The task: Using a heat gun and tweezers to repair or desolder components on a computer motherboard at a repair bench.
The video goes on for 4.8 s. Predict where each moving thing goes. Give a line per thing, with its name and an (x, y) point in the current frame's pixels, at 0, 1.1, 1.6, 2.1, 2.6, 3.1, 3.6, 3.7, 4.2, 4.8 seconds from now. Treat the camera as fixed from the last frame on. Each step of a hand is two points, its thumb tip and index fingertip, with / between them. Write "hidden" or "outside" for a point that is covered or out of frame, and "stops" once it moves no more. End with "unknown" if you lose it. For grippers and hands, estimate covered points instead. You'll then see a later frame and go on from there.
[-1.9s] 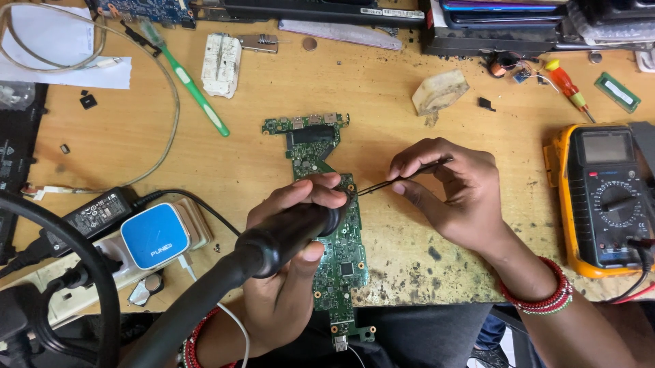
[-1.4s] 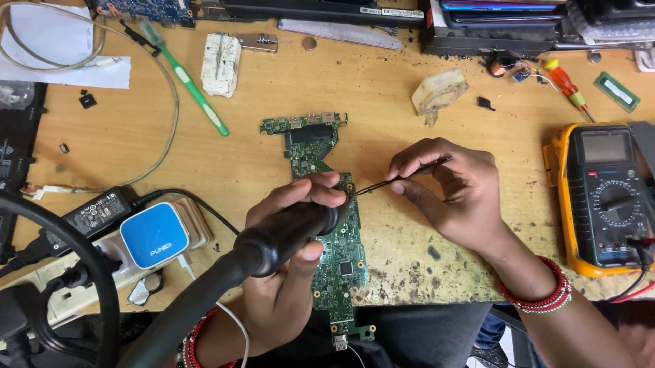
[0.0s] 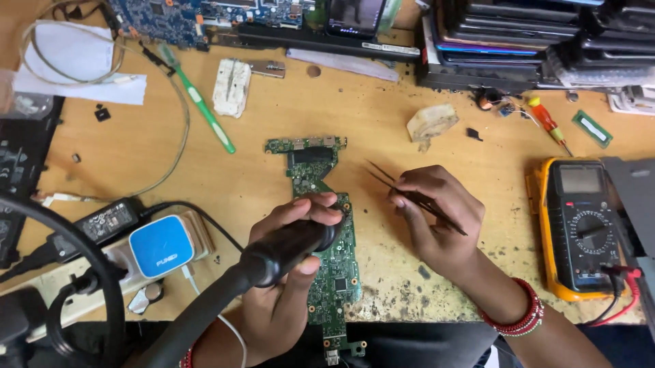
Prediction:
black heat gun: (292, 245) (282, 248) (281, 247) (276, 242) stops
black tweezers: (417, 198) (418, 187) (418, 186) (418, 184) (408, 189) (400, 192) (398, 195) (397, 195) (401, 191) (395, 188)
left hand: (309, 260)/(307, 209) (298, 264)/(299, 209) (299, 260)/(298, 209) (298, 253)/(297, 205) (294, 246)/(290, 201) (294, 247)/(292, 206) (297, 250)/(296, 209) stops
right hand: (398, 198)/(398, 186) (401, 194)/(405, 184) (401, 193)/(408, 178) (403, 194)/(416, 174) (403, 193)/(406, 185) (392, 198)/(398, 187) (389, 200)/(397, 190) (389, 201)/(396, 190) (392, 198)/(399, 187) (387, 196)/(392, 184)

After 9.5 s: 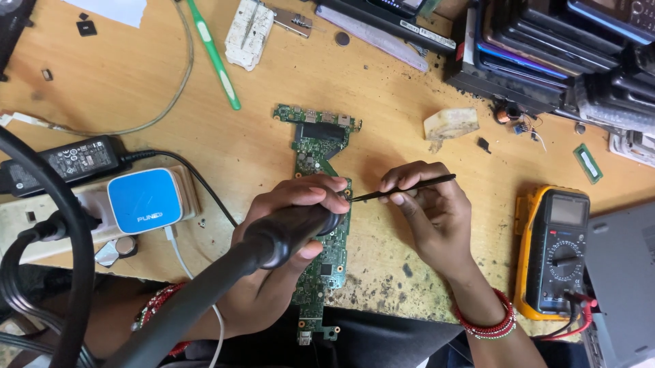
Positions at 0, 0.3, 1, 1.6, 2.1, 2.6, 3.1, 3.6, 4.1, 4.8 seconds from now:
black tweezers: (402, 189) (401, 194) (402, 195) (434, 194) (417, 191) (406, 206) stops
right hand: (394, 193)/(401, 186) (392, 197)/(398, 193) (394, 198)/(400, 195) (425, 188)/(435, 192) (397, 194)/(408, 184) (388, 205)/(396, 207) (385, 206)/(392, 207) (383, 205)/(388, 208) (381, 204)/(387, 207) (386, 202)/(393, 202)

